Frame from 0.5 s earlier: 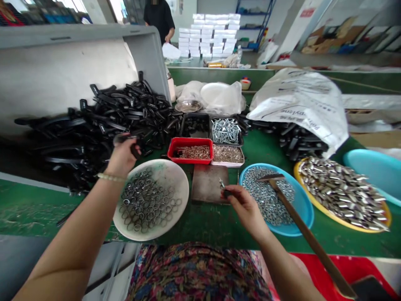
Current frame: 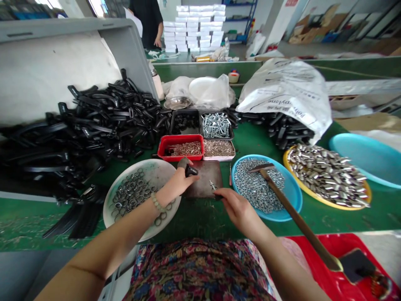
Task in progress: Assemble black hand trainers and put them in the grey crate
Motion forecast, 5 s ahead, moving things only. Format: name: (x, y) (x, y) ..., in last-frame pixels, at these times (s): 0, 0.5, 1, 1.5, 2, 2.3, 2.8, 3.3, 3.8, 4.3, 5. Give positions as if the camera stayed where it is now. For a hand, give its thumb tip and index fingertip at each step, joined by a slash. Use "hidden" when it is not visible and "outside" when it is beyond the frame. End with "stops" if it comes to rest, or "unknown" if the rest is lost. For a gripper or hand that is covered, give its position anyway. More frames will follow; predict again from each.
wooden-handled hammer: (291, 211) (291, 211) (291, 211) (291, 211) (291, 211) (291, 211) (291, 211) (291, 211) (255, 167) (231, 164) (293, 210)
small black plastic connector: (218, 196) (218, 196) (216, 207) (215, 195) hidden hidden hidden hidden hidden hidden hidden
black hand trainer handle: (190, 171) (200, 189) (203, 191) (202, 188) (205, 175) (204, 177) (205, 175) (205, 176) (205, 175) (205, 175) (208, 170)
left hand: (201, 175)/(194, 166) (215, 183)/(210, 178) (212, 205)/(209, 195) (214, 195)/(211, 182) (204, 182)/(208, 171) (203, 183)/(210, 173) (204, 182)/(206, 167) (205, 182)/(206, 168) (204, 183)/(205, 169) (204, 182)/(208, 170) (216, 166)/(208, 155)
right hand: (223, 198)/(212, 191) (221, 199)/(217, 192) (220, 208)/(213, 203) (216, 196)/(215, 188) (193, 149)/(192, 150) (187, 147)/(185, 147) (212, 167)/(212, 169) (208, 169)/(206, 170) (255, 175)/(256, 170) (234, 171)/(232, 168) (312, 169)/(316, 167)

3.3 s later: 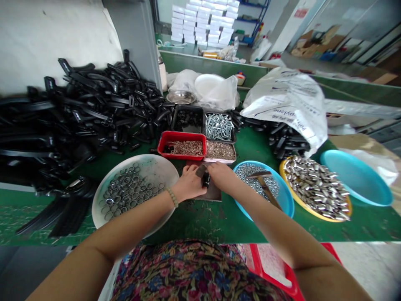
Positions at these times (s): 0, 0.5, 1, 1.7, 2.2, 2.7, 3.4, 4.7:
wooden-handled hammer: (274, 201) (258, 177) (236, 172) (290, 222) stops
black hand trainer handle: (206, 180) (206, 179) (204, 178) (209, 175) (205, 180) (206, 175) (211, 175) (205, 196)
shiny metal sleeve: hidden hidden hidden (312, 181) (235, 177) (218, 174) (221, 174) (210, 176)
left hand: (205, 186)/(207, 171) (204, 186)/(206, 172) (204, 185)/(209, 173) (222, 173)/(213, 159) (208, 161)/(209, 167) (219, 179)/(215, 163) (225, 178)/(226, 170) (219, 185)/(217, 182)
right hand: (209, 173)/(207, 174) (256, 184)/(256, 179) (236, 178)/(234, 174) (307, 183)/(310, 181) (234, 180)/(233, 173) (224, 167)/(225, 172) (226, 167)/(232, 174) (238, 179)/(231, 181)

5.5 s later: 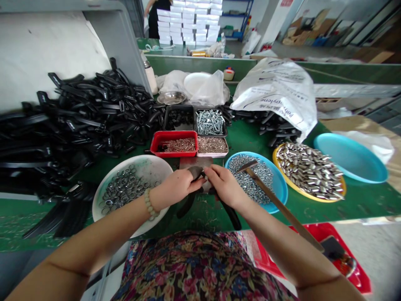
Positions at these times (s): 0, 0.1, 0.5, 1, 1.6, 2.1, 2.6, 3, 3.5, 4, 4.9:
wooden-handled hammer: (281, 206) (281, 206) (281, 206) (281, 206) (281, 206) (281, 206) (245, 168) (218, 170) (246, 165) (268, 193) (268, 193)
black hand trainer handle: (190, 199) (195, 201) (194, 175) (192, 182) (192, 182) (199, 182) (202, 183) (201, 183) (201, 183) (189, 182) (189, 181)
black hand trainer handle: (227, 207) (217, 208) (197, 162) (191, 168) (191, 168) (204, 169) (206, 170) (204, 170) (198, 168) (203, 186) (201, 184)
shiny metal sleeve: (204, 177) (203, 170) (204, 170) (208, 178) (209, 176) (209, 176) (210, 176) (209, 176) (208, 174) (197, 168) (195, 166)
copper rivet: hidden hidden hidden hidden (187, 143) (200, 169) hidden hidden hidden hidden hidden
left hand: (204, 180)/(204, 180) (205, 177)/(206, 177) (196, 177)/(197, 173) (180, 142)/(182, 142) (187, 144)/(190, 140) (198, 170)/(203, 159) (200, 174)/(205, 170) (196, 182)/(200, 171) (196, 181)/(203, 174) (198, 157)/(194, 158) (198, 152)/(199, 153)
right hand: (204, 167)/(210, 180) (206, 165)/(210, 180) (192, 146)/(193, 148) (193, 140)/(190, 139) (214, 171)/(214, 173) (223, 174)/(221, 164) (245, 177)/(244, 171) (223, 178)/(219, 171) (248, 174)/(248, 165) (213, 143)/(213, 144) (201, 160)/(200, 162)

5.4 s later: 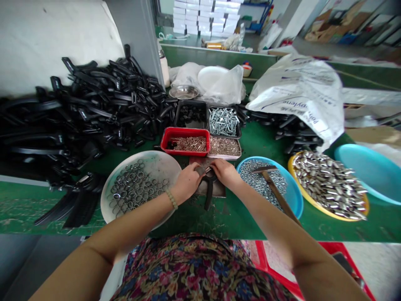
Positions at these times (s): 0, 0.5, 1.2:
left hand: (204, 174)/(203, 173) (204, 179)/(203, 179) (203, 187)/(205, 181)
right hand: (212, 166)/(211, 167) (213, 167)/(212, 168) (233, 181)/(230, 180)

